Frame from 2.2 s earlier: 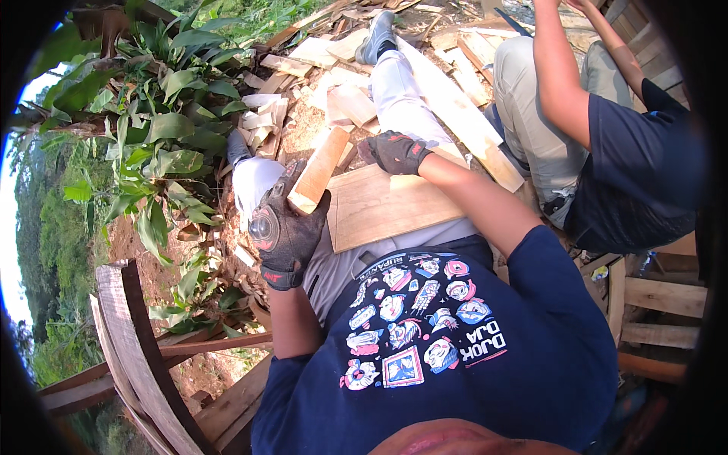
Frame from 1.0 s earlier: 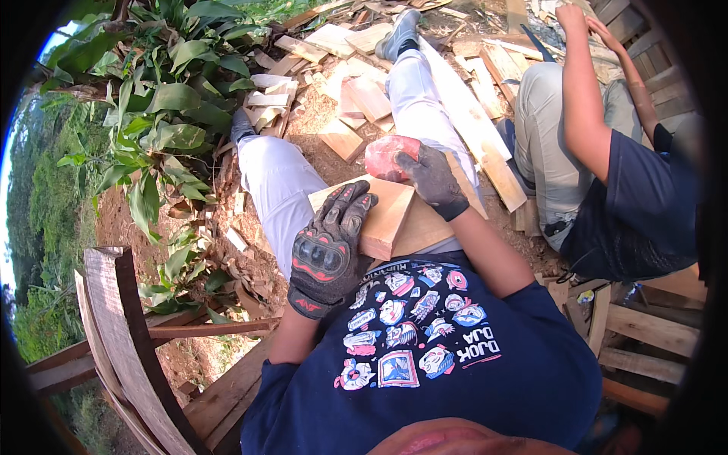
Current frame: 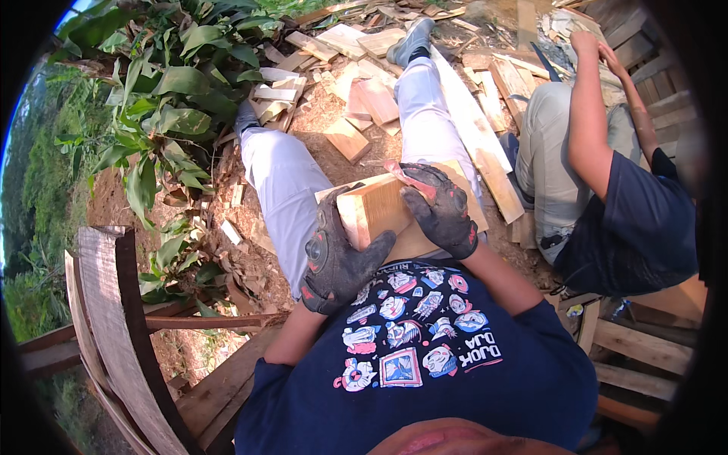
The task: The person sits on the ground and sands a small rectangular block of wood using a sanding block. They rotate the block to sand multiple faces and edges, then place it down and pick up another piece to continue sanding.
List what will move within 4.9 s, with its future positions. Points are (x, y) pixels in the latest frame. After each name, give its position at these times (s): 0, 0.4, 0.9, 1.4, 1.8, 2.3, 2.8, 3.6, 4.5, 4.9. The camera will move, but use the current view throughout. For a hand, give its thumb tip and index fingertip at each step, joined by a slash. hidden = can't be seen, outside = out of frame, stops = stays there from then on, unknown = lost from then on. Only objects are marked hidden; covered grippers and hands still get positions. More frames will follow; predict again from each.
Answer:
thick rectangular wood block: (373, 212) (395, 215) (394, 220) (388, 212) (386, 214) (386, 216) (386, 210) (387, 222) (377, 225) (374, 221)
reddish sanding block: (407, 179) (412, 189) (412, 191) (407, 180) (397, 185) (393, 185) (408, 182) (393, 187) (376, 195) (375, 186)
left hand: (389, 235)/(353, 190) (417, 242)/(381, 198) (411, 241)/(377, 199) (404, 236)/(368, 199) (405, 237)/(365, 203) (407, 240)/(368, 210) (397, 233)/(362, 207) (405, 245)/(367, 202) (400, 239)/(366, 206) (400, 238)/(365, 207)
right hand: (411, 191)/(402, 173) (421, 204)/(406, 178) (425, 215)/(403, 179) (415, 205)/(398, 173) (412, 213)/(393, 181) (406, 211)/(392, 180) (412, 208)/(397, 173) (418, 207)/(395, 181) (408, 218)/(383, 191) (407, 219)/(380, 190)

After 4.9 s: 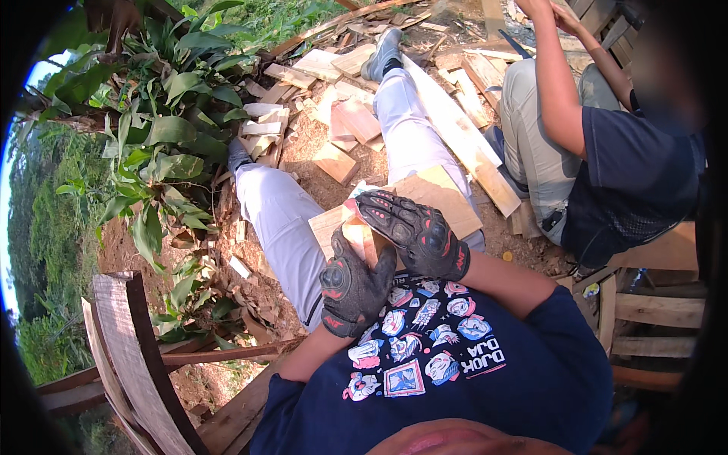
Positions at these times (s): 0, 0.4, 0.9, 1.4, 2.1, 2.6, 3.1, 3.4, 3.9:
thick rectangular wood block: (362, 238) (364, 228) (361, 231) (366, 212) (336, 128) (358, 104) (355, 111) stops
reddish sanding block: (357, 205) (366, 191) (368, 191) (436, 160) (405, 183) (414, 174) stops
left hand: (390, 250)/(352, 226) (389, 249)/(350, 226) (387, 242)/(352, 222) (370, 250)/(341, 212) (331, 121)/(318, 124) (359, 120)/(344, 109) (386, 190)/(365, 195) (356, 172)/(326, 140) (358, 188)/(332, 147)
right hand: (394, 231)/(361, 207) (399, 215)/(365, 192) (395, 219)/(364, 191) (444, 177)/(434, 155) (417, 203)/(399, 183) (421, 202)/(404, 181) stops

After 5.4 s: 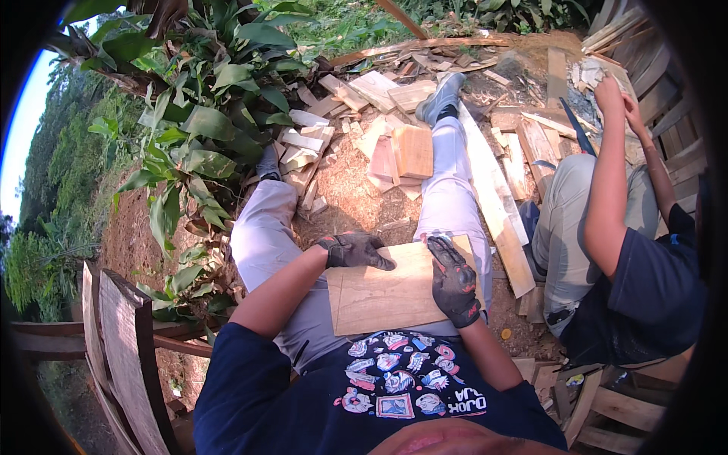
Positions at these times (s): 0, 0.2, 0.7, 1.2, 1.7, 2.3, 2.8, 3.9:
reddish sanding block: (437, 241) (456, 238) (411, 242) (379, 195) (362, 218) (375, 207) (388, 196) (388, 196)
wide flat wooden board: (396, 286) (382, 244) (345, 211) stops
left hand: (398, 270)/(382, 257) (369, 227)/(346, 217) (339, 232)/(323, 231) (363, 203)/(363, 203) (360, 210)/(356, 213) (350, 231)/(343, 232) (327, 218)/(327, 209) (116, 262)/(126, 244)
right hand: (436, 262)/(431, 241) (457, 260)/(458, 241) (420, 246)/(413, 232) (387, 184)/(383, 186) (378, 213)/(377, 216) (386, 189)/(380, 189) (511, 288)/(515, 283) (569, 46)/(567, 50)

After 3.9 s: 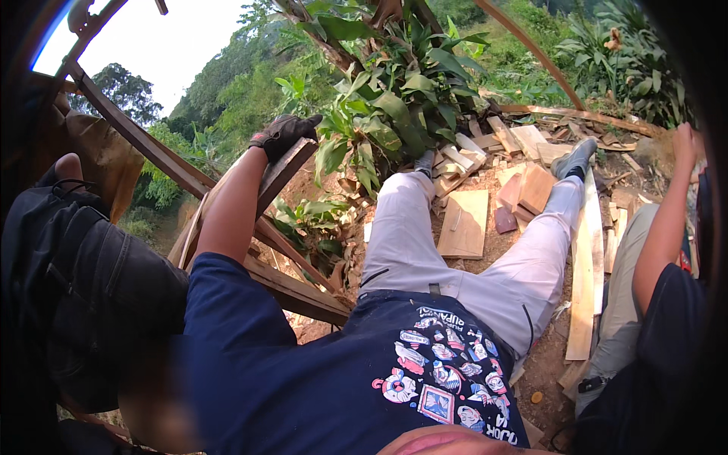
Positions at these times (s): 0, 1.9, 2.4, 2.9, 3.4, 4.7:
left hand: (303, 133)/(316, 130) (353, 133)/(331, 149) (356, 135)/(335, 149) (345, 127)/(332, 142) (323, 166)/(320, 167) (341, 205)/(331, 211)

